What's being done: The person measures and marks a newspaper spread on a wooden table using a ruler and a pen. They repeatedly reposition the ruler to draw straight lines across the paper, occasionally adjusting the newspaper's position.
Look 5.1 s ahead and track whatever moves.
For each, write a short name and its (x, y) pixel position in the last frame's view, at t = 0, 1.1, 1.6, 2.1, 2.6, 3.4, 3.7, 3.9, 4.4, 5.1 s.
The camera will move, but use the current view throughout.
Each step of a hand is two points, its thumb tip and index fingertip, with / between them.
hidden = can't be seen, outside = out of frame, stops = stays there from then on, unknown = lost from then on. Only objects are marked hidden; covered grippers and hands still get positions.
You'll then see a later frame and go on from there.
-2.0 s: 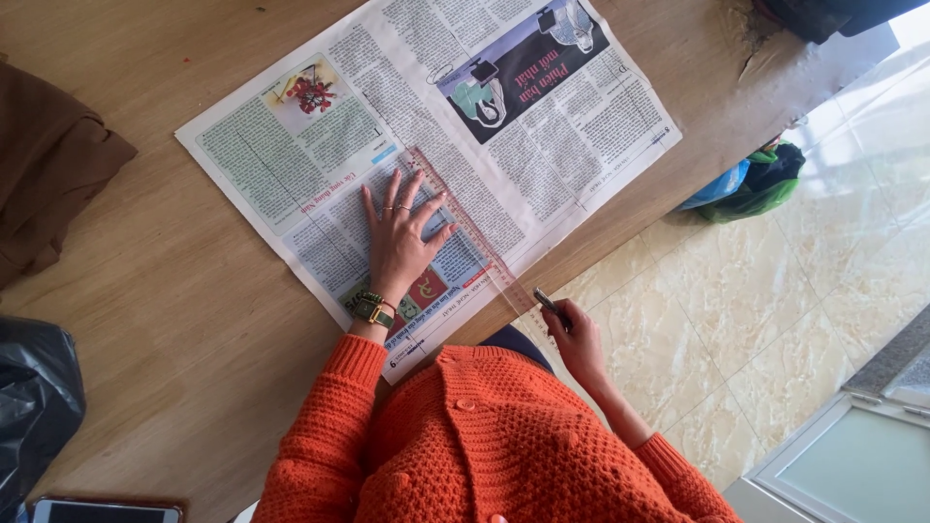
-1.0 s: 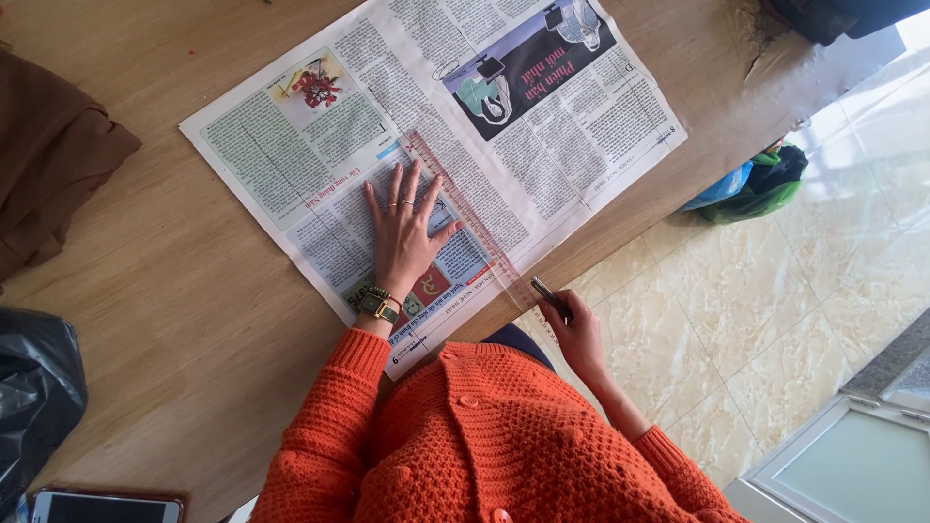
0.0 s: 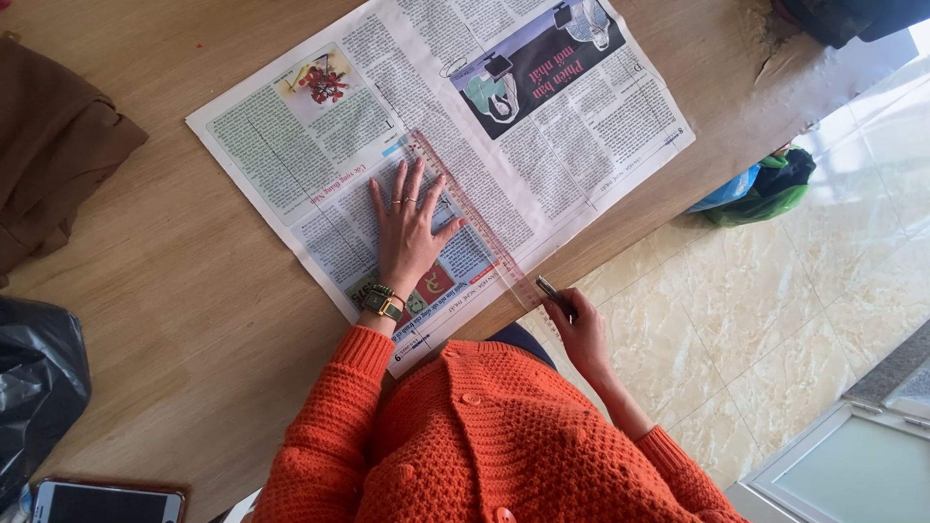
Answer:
long clear pink ruler: (526, 295) (505, 274) (499, 268) (516, 256) (425, 225) (447, 397) (448, 396) (445, 396) (443, 394) (440, 386)
black pen: (557, 298) (421, 100) (505, 192) (594, 311) (549, 250) (493, 284) (490, 284) stops
left hand: (467, 218)/(443, 177) (470, 213)/(440, 174) (462, 213)/(434, 175) (454, 215)/(426, 165) (502, 265)/(511, 236) (446, 387)/(441, 400) (447, 383)/(445, 393) (443, 383)/(440, 393) (440, 385)/(429, 380) (446, 380)/(423, 372)
right hand: (543, 304)/(551, 304) (406, 117)/(409, 117) (512, 202)/(512, 201) (580, 308)/(578, 318) (542, 253)/(517, 244) (498, 280)/(468, 270) stops

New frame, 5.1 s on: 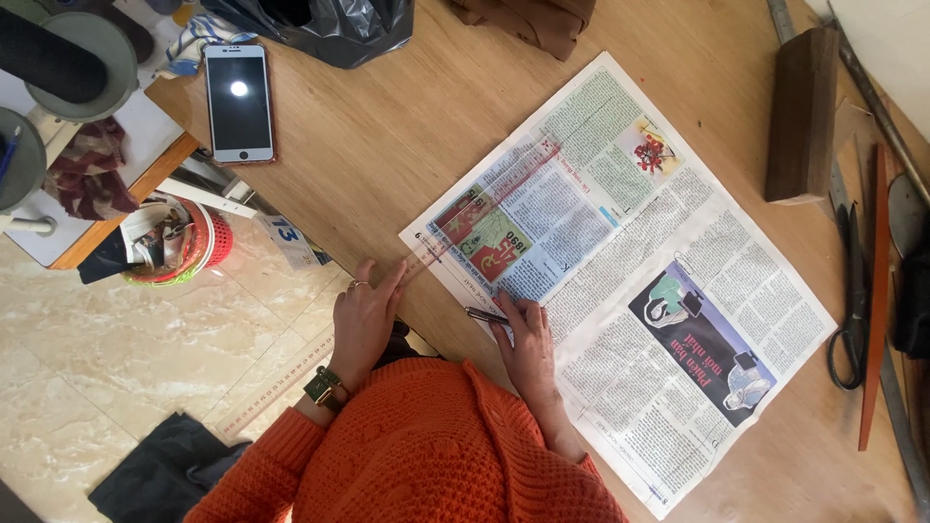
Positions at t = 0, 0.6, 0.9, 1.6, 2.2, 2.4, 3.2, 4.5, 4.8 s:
long clear pink ruler: (392, 283) (391, 281) (391, 280) (398, 279) (397, 280) (396, 279) (417, 104) (568, 261) (576, 257)
black pen: (490, 317) (491, 315) (490, 316) (623, 180) (597, 142) (596, 140) (583, 317) (771, 404) (763, 376)
left hand: (399, 289)/(405, 266) (402, 286)/(406, 262) (403, 286)/(407, 262) (404, 291)/(412, 258) (398, 288)/(406, 256) (398, 288)/(405, 258) (416, 96)/(428, 97) (471, 216)/(472, 204) (482, 209)/(483, 194)
right hand: (492, 324)/(501, 294) (493, 323)/(501, 293) (492, 324)/(501, 293) (612, 170)/(612, 165) (588, 138)/(584, 133) (586, 134)/(581, 134) (561, 312)/(567, 307) (780, 394)/(771, 396) (787, 386)/(767, 368)

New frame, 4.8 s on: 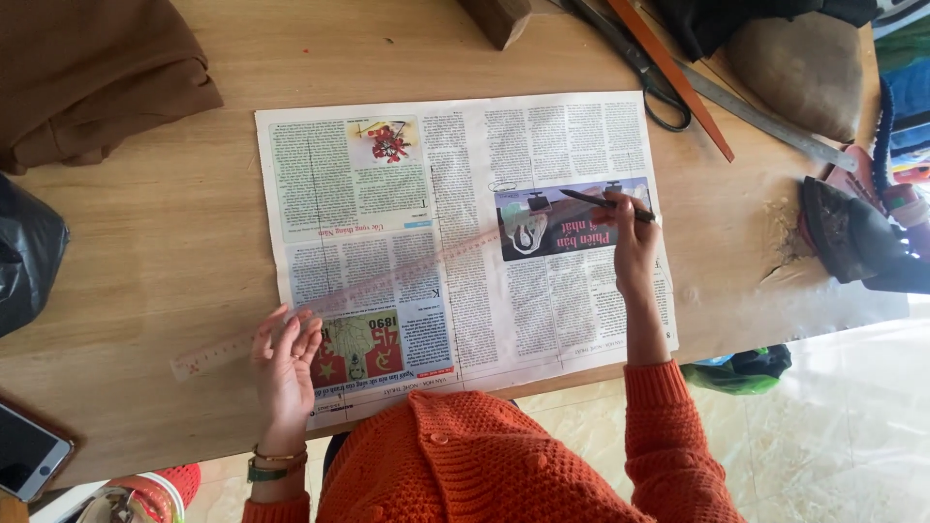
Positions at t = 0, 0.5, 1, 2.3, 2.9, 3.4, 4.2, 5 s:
long clear pink ruler: (400, 276) (366, 265) (373, 256) (376, 237) (372, 231) (374, 228) (325, 241) (302, 230)
black pen: (607, 205) (575, 173) (560, 172) (492, 196) (476, 198) (470, 200) (508, 202) (475, 205)
left hand: (295, 321)/(282, 307) (281, 295)/(267, 286) (292, 285)/(277, 275) (281, 255)/(271, 246) (274, 239)/(265, 230) (275, 228)/(265, 219) (219, 265)/(205, 262) (220, 236)/(196, 230)
right hand: (626, 198)/(604, 194) (575, 160)/(574, 172) (556, 162)/(558, 171) (490, 187)/(488, 193) (471, 188)/(473, 195) (461, 193)/(466, 198) (511, 195)/(509, 197) (472, 199)/(475, 200)

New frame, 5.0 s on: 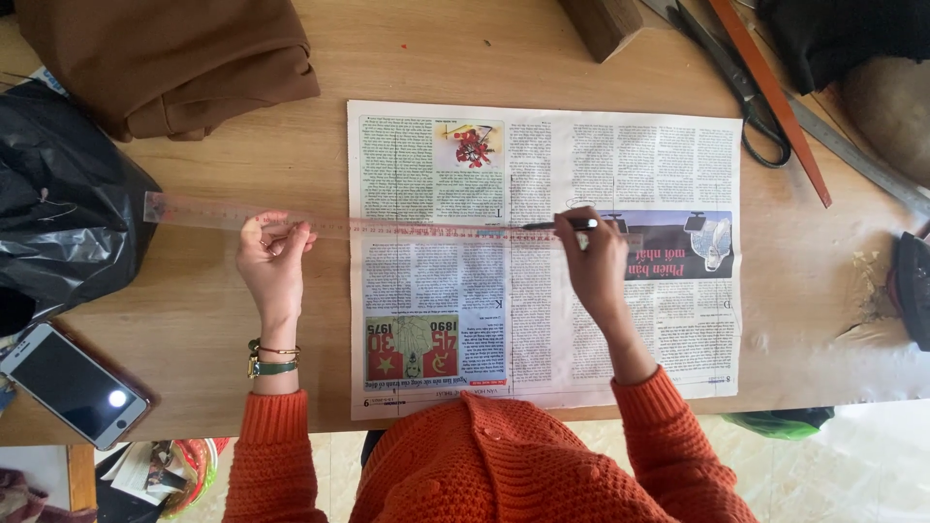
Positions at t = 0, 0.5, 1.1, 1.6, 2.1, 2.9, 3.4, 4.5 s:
long clear pink ruler: (385, 230) (392, 229) (398, 228) (400, 228) (397, 228) (401, 228) (403, 228) (417, 235)
black pen: (559, 225) (553, 220) (538, 215) (511, 221) (479, 222) (432, 206) (482, 210) (563, 230)
left hand: (305, 225)/(285, 216) (304, 222)/(285, 215) (305, 221)/(287, 216) (306, 221)/(285, 215) (307, 215)/(289, 208) (306, 216)/(289, 215) (307, 216)/(288, 213) (328, 233)/(308, 222)
right hand: (558, 219)/(560, 220) (548, 212)/(554, 219) (536, 208)/(537, 214) (508, 215)/(507, 216) (470, 220)/(474, 217) (420, 204)/(428, 206) (465, 204)/(483, 215) (559, 230)/(558, 229)

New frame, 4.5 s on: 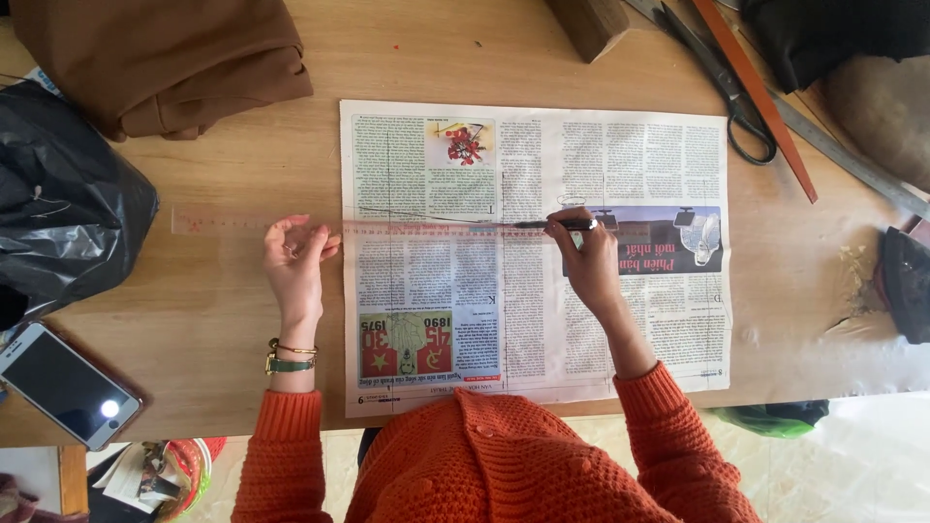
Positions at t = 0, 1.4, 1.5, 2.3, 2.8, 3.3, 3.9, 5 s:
long clear pink ruler: (411, 230) (408, 226) (407, 224) (406, 232) (535, 413) (545, 441) (661, 447) (715, 443)
black pen: (555, 224) (491, 218) (461, 214) (567, 237) (567, 428) (553, 457) (672, 466) (713, 442)
left hand: (323, 229)/(304, 218) (326, 213)/(313, 212) (327, 214)/(314, 215) (317, 228)/(306, 224) (451, 360)/(447, 352) (499, 355)/(492, 355) (595, 379)/(599, 348) (704, 329)/(707, 295)
right hand: (551, 224)/(550, 222) (482, 219)/(483, 214) (451, 216)/(453, 211) (567, 247)/(566, 236) (532, 431)/(541, 400) (544, 459)/(548, 440) (664, 452)/(656, 446) (703, 429)/(694, 422)

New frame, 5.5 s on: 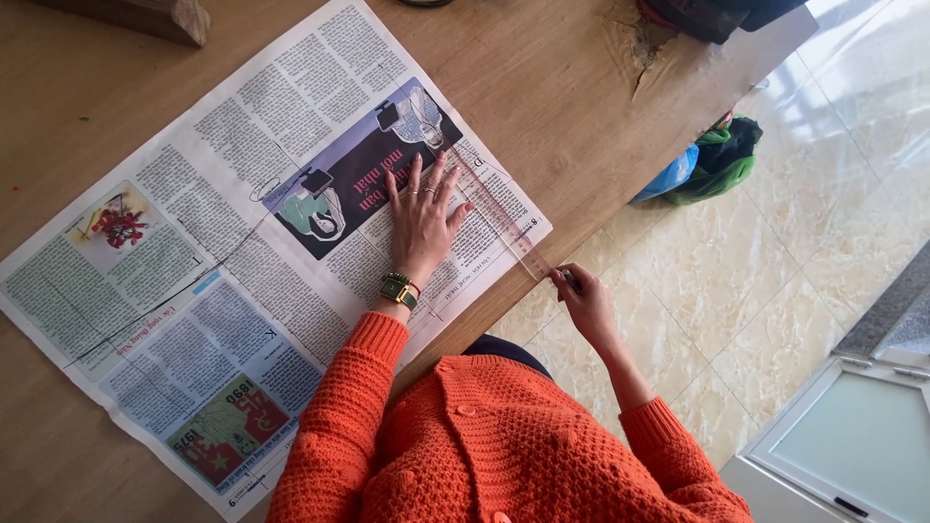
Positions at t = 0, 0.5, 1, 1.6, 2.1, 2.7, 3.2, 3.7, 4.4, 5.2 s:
long clear pink ruler: (562, 291) (564, 290) (563, 290) (554, 287) (541, 276) (539, 275) (537, 313) (476, 369) (481, 373) (464, 368)
black pen: (570, 278) (570, 277) (569, 277) (594, 228) (459, 103) (524, 102) (563, 325) (510, 382) (509, 375) (412, 256)
left hand: (472, 201)/(457, 166) (472, 200)/(458, 166) (471, 200)/(457, 166) (475, 197)/(457, 169) (480, 203)/(456, 170) (476, 199)/(454, 167) (463, 217)/(445, 185) (389, 288)/(373, 255) (384, 292)/(377, 259) (396, 288)/(376, 261)
right hand: (554, 275)/(550, 276) (552, 274)/(549, 278) (549, 274)/(550, 282) (577, 227)/(573, 229) (439, 113)/(440, 111) (500, 103)/(510, 113) (548, 321)/(545, 320) (491, 380)/(487, 375) (492, 374)/(491, 374) (394, 259)/(392, 267)

